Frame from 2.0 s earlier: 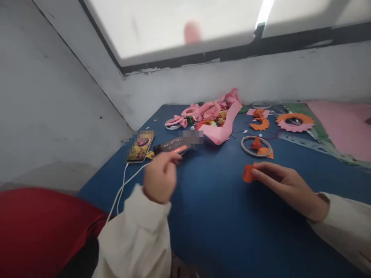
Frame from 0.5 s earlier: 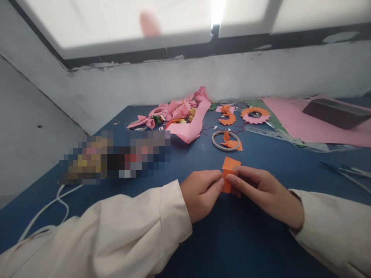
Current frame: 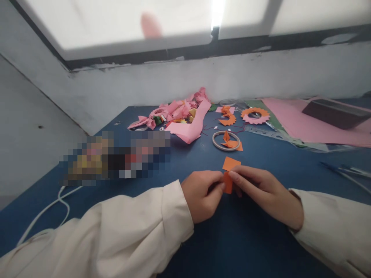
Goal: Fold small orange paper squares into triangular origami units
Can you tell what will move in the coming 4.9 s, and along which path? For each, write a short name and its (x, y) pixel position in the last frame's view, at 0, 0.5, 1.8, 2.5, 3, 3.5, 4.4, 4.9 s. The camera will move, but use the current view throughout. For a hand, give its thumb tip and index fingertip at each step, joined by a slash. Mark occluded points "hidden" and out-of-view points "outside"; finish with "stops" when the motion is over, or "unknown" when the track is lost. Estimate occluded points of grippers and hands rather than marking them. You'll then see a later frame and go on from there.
small orange paper square: (230, 174) (224, 173) (213, 180) (212, 187) (212, 186) (213, 186) (208, 189) (207, 189)
small orange paper square: hidden hidden (169, 154) (169, 154) (169, 154) hidden hidden (225, 133)
left hand: (222, 186)/(228, 195) (222, 183)/(224, 190) (207, 192)/(211, 187) (216, 201)/(215, 194) (211, 209)/(211, 199) (184, 159)/(180, 160) (212, 151)/(209, 142) (229, 139)/(228, 126)
right hand: (229, 174)/(234, 191) (228, 187)/(222, 167) (224, 193)/(217, 183) (225, 193)/(212, 186) (224, 194)/(211, 184) (226, 215)/(211, 199) (224, 204)/(211, 200) (223, 200)/(210, 199)

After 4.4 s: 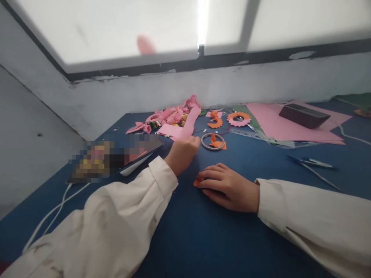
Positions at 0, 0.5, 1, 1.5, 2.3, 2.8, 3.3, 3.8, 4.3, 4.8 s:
small orange paper square: (197, 182) (196, 183) (197, 183) (201, 180) (201, 185) (204, 176) (208, 167) (208, 168) (207, 165) (205, 166)
small orange paper square: hidden (209, 136) (204, 151) (201, 151) stops
left hand: (200, 151)/(198, 143) (213, 140)/(213, 129) (207, 145)/(206, 140) (199, 160)/(205, 160) (196, 155)/(204, 157) (199, 173)/(200, 181) (208, 170)/(199, 181) (210, 170)/(207, 177) (211, 170)/(203, 178) (206, 170)/(203, 178)
right hand: (206, 191)/(197, 189) (206, 188)/(196, 188) (209, 187)/(197, 186) (216, 149)/(215, 150) (206, 189)/(196, 181) (211, 193)/(201, 183) (214, 177)/(208, 171) (218, 181)/(209, 172) (216, 168)/(216, 169) (215, 170)/(205, 161)

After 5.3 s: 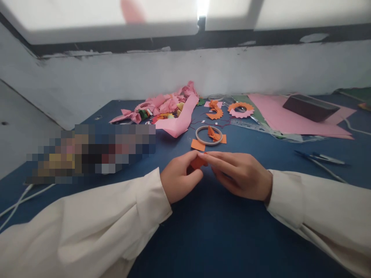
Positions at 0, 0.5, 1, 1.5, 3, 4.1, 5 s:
small orange paper square: (199, 161) (205, 165) (202, 165) (214, 168) (214, 177) (202, 161) (209, 170)
left hand: (202, 171)/(206, 168) (205, 168)/(209, 172) (204, 157)/(208, 166) (214, 165)/(208, 169) (220, 196)/(209, 195) (203, 156)/(201, 159) (211, 169)/(208, 177)
right hand: (217, 169)/(200, 158) (211, 172)/(208, 164) (217, 172)/(207, 168) (217, 168)/(226, 177) (208, 185)/(224, 194) (209, 175)/(210, 183) (213, 172)/(215, 179)

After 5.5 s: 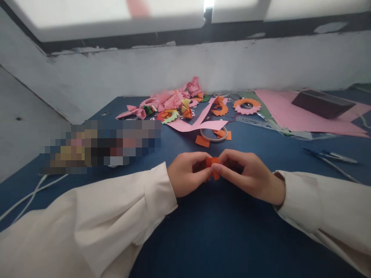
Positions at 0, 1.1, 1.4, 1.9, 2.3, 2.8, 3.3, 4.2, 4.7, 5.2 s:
left hand: (219, 170)/(217, 174) (212, 170)/(208, 184) (216, 181)/(213, 185) (216, 168)/(215, 181) (217, 168)/(216, 179) (218, 167)/(217, 179) (216, 165)/(213, 179) (214, 163)/(207, 178) (214, 167)/(209, 178) (215, 168)/(208, 180)
right hand: (213, 167)/(220, 173) (212, 172)/(227, 178) (213, 171)/(228, 178) (219, 163)/(226, 177) (219, 164)/(225, 176) (218, 164)/(223, 177) (218, 163)/(221, 175) (215, 174)/(218, 174) (217, 168)/(225, 176) (219, 166)/(223, 180)

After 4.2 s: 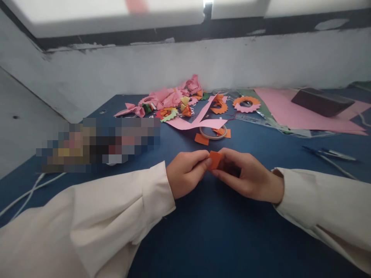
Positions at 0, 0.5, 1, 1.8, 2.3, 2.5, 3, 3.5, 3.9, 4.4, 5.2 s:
small orange paper square: (214, 161) (216, 161) (216, 164) (216, 160) (217, 162) (217, 162) (215, 167) (211, 168) (209, 161) (214, 163) (216, 165)
left hand: (213, 161)/(206, 176) (212, 164)/(207, 176) (213, 165)/(207, 178) (219, 170)/(216, 180) (220, 174)/(214, 182) (220, 169)/(213, 183) (217, 174)/(213, 184) (214, 162)/(213, 169) (211, 161)/(208, 169) (211, 159)/(212, 163) (213, 163)/(216, 162)
right hand: (214, 172)/(217, 172) (216, 166)/(224, 174) (218, 164)/(221, 178) (212, 188)/(227, 183) (214, 182)/(227, 185) (214, 184)/(223, 185) (215, 185)/(225, 186) (221, 179)/(220, 183) (217, 180)/(206, 179) (218, 179)/(213, 174) (219, 174)/(214, 169)

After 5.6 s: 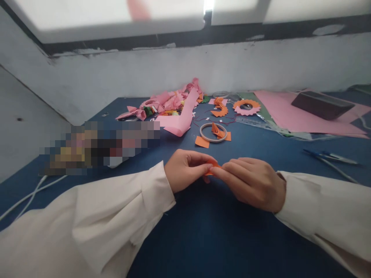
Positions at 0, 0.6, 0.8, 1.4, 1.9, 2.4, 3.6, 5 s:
small orange paper square: (212, 168) (213, 166) (214, 166) (212, 165) (212, 165) (211, 164) (213, 160) (212, 161)
left hand: (215, 166)/(220, 166) (214, 171)/(222, 167) (214, 169)/(221, 165) (212, 164)/(220, 164) (214, 166)/(217, 167) (216, 164)/(214, 168) (213, 167)/(213, 172) (213, 162)/(219, 157)
right hand: (223, 176)/(214, 173) (219, 167)/(219, 166) (217, 165)/(220, 160) (219, 164)/(217, 163) (220, 167)/(216, 165) (216, 172)/(216, 171) (222, 161)/(219, 166) (221, 161)/(219, 163)

